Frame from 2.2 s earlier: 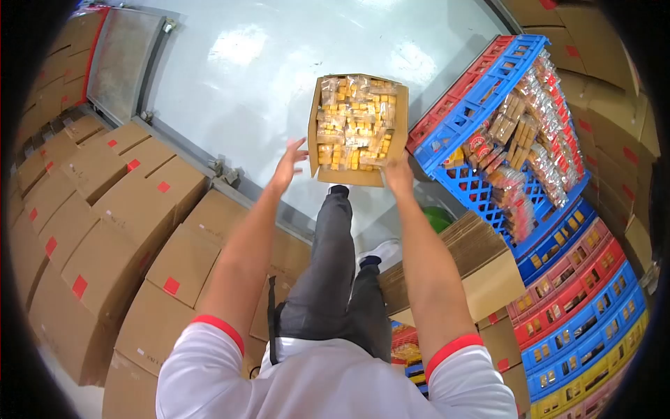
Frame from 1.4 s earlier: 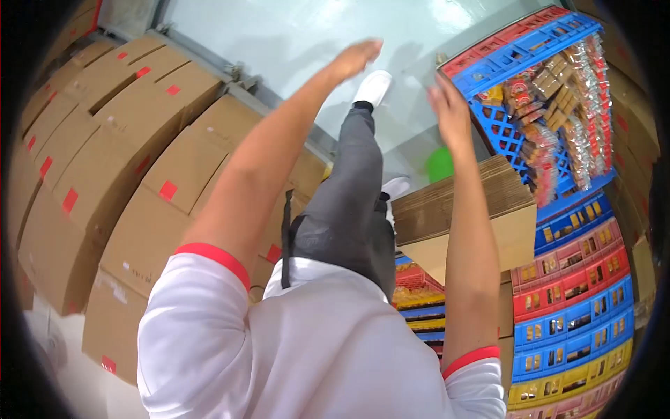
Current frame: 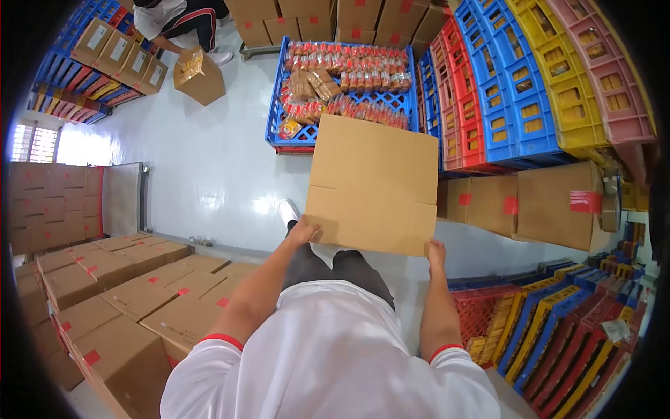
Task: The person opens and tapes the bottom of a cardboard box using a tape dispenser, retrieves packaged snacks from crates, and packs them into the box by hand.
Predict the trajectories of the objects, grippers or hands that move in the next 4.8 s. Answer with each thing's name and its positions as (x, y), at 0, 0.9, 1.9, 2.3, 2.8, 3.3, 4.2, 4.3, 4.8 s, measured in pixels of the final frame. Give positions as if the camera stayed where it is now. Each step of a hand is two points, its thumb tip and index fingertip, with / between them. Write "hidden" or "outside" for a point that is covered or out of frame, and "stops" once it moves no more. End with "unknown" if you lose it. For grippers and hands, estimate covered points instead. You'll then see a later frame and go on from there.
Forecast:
empty cardboard box: (373, 184) (295, 229) (372, 300) (502, 279) (452, 247) (443, 230) (438, 235) (419, 225) (341, 204)
left hand: (319, 224)/(313, 215) (286, 193)/(297, 187) (408, 212)/(396, 178) (374, 232)/(379, 212) (364, 237)/(372, 235) (383, 259)/(388, 253) (414, 231)/(381, 199) (404, 243)/(371, 213) (404, 196)/(399, 145)
right hand: (426, 238)/(431, 239) (353, 300)/(338, 270) (436, 204)/(422, 197) (453, 170)/(450, 158) (459, 142)/(461, 136) (422, 130)/(418, 110) (397, 187)/(391, 159) (385, 189)/(376, 159) (441, 153)/(431, 132)

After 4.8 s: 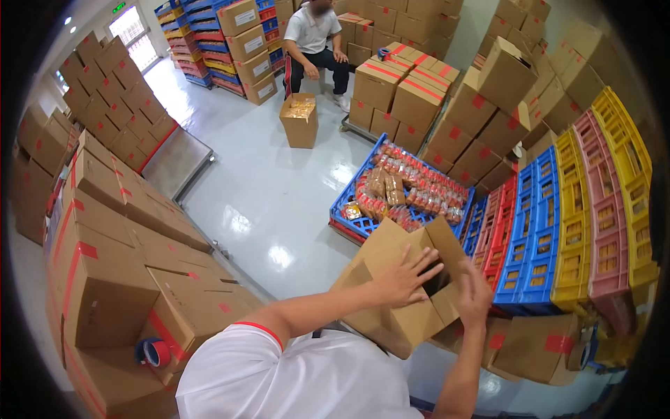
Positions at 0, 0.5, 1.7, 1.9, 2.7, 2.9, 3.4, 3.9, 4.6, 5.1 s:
empty cardboard box: (403, 281) (419, 290) (424, 292) (419, 293) (423, 294) (419, 289) (426, 286) (426, 286) (410, 285) (412, 286)
blue tape dispenser: (583, 353) (583, 353) (582, 350) (578, 347) (474, 285) (461, 287) (442, 320) (425, 288) (413, 265) (411, 255)
left hand: (429, 299)/(441, 265) (412, 270)/(403, 236) (416, 261)/(410, 236) (411, 260)/(407, 235) (410, 260)/(401, 235) (411, 257)/(402, 235) (431, 282)/(422, 294) (405, 243)/(398, 247) (387, 241)/(382, 229) (401, 275)/(416, 237)
right hand: (466, 278)/(465, 263) (435, 309)/(451, 290) (587, 358)/(595, 354) (580, 353)/(588, 347) (484, 286)/(499, 270) (462, 298)/(483, 276) (439, 332)/(454, 315) (428, 305)/(437, 280) (413, 279)/(421, 253) (410, 264)/(417, 251)

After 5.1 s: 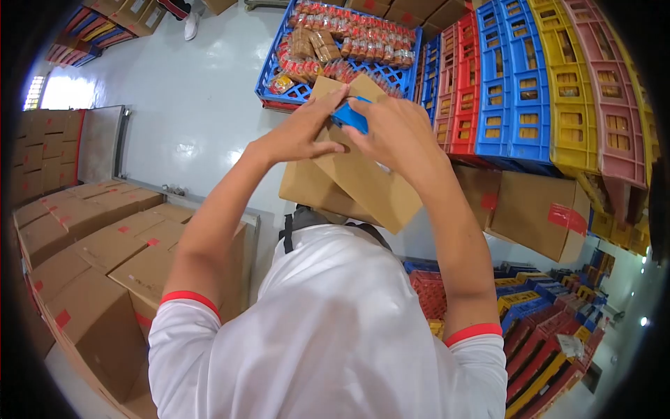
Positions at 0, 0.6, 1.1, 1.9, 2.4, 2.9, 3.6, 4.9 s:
empty cardboard box: (363, 162) (405, 171) (418, 174) (404, 172) (392, 181) (376, 182) (411, 193) (383, 183)
blue tape dispenser: (353, 115) (441, 221) (457, 232) (424, 219) (493, 154) (477, 216) (473, 214) (453, 169)
left hand: (345, 148)/(351, 89) (370, 165)/(374, 116) (416, 221)/(447, 198) (427, 164)/(413, 124) (418, 172)/(389, 136) (403, 146)/(360, 126) (470, 177)/(464, 183) (438, 103)/(436, 119)
right hand: (352, 130)/(357, 108) (446, 242)/(447, 214) (460, 247)/(461, 224) (436, 219)/(433, 211) (483, 156)/(518, 150) (468, 220)/(506, 212) (456, 224)/(501, 212) (442, 187)/(466, 158)

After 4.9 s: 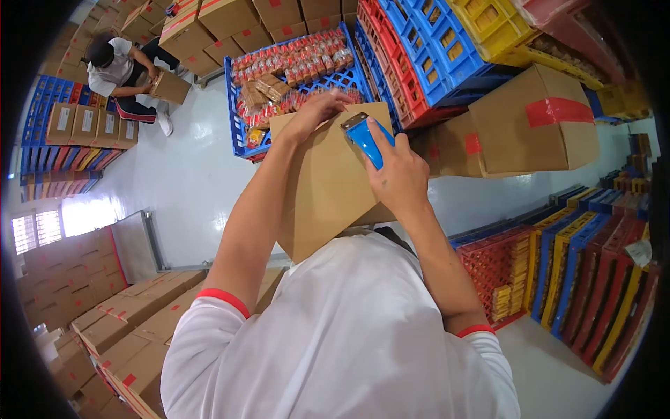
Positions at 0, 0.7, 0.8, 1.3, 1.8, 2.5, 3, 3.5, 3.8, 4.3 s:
empty cardboard box: (327, 186) (331, 186) (336, 188) (330, 177) (340, 175) (322, 176) (319, 184) (325, 178) stops
blue tape dispenser: (367, 139) (424, 214) (414, 203) (427, 199) (403, 154) (371, 166) (381, 148) (373, 112) (388, 132) (400, 155)
left hand: (334, 89)/(349, 102) (344, 92)/(348, 97) (363, 110)/(353, 91) (394, 181)/(396, 139) (391, 181)/(406, 135) (319, 121)/(317, 127) (317, 124)/(316, 127) (342, 128)/(344, 115) (345, 116)/(339, 118) (351, 115)/(332, 125)
right hand: (369, 162)/(372, 122) (428, 231)/(431, 201) (420, 219)/(421, 190) (423, 203)/(434, 193) (406, 144)/(404, 146) (381, 183)/(389, 151) (380, 159)/(394, 130) (374, 109)/(384, 102) (392, 124)/(390, 128) (404, 148)/(398, 147)

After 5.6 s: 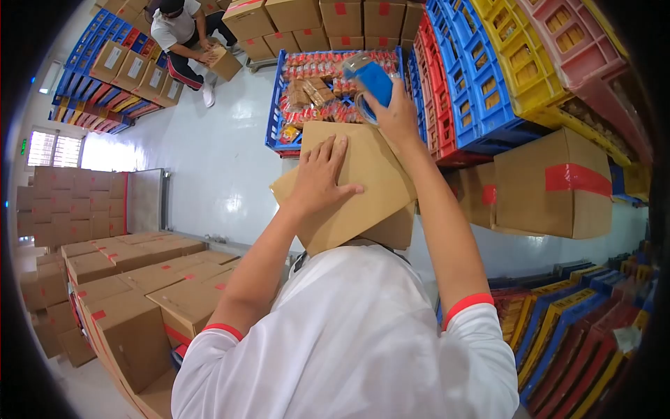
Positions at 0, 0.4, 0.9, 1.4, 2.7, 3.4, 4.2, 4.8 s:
empty cardboard box: (343, 189) (344, 186) (351, 188) (353, 186) (354, 185) (354, 187) (358, 184) (360, 185)
blue tape dispenser: (371, 86) (408, 112) (451, 190) (440, 198) (404, 152) (446, 237) (448, 214) (417, 132)
left hand: (362, 190)/(343, 137) (357, 188)/(344, 135) (362, 188)/(347, 136) (413, 167)/(423, 170) (360, 95)/(378, 109) (381, 97)/(390, 119) (416, 194)/(430, 154) (408, 170)/(403, 125)
right hand: (369, 92)/(391, 76) (401, 123)/(426, 105) (439, 198)/(468, 189) (430, 209)/(463, 186) (404, 172)/(414, 138) (448, 256)/(456, 226) (453, 216)/(450, 213) (417, 127)/(418, 132)

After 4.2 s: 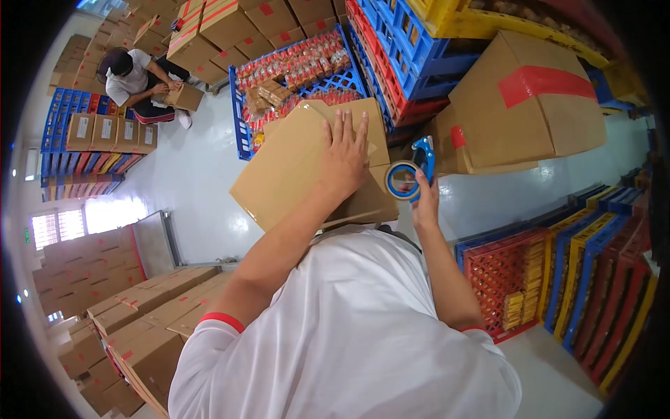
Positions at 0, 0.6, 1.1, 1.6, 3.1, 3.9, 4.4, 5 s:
empty cardboard box: (301, 170) (296, 170) (299, 176) (299, 174) (323, 174) (315, 179) (310, 181) (308, 177)
blue tape dispenser: (412, 171) (351, 98) (319, 130) (368, 137) (416, 173) (583, 91) (586, 91) (571, 66)
left hand: (366, 161)/(363, 115) (339, 139)/(315, 97) (296, 126)/(292, 137) (292, 124)/(289, 136) (356, 125)/(345, 116) (263, 174)/(257, 160) (241, 188)/(237, 180) (248, 177)/(244, 167)
right hand: (417, 171)/(416, 169) (347, 93)/(353, 98) (331, 145)/(333, 114) (363, 142)/(376, 115) (421, 176)/(421, 163) (607, 87)/(599, 89) (625, 115)/(611, 103) (589, 74)/(595, 68)

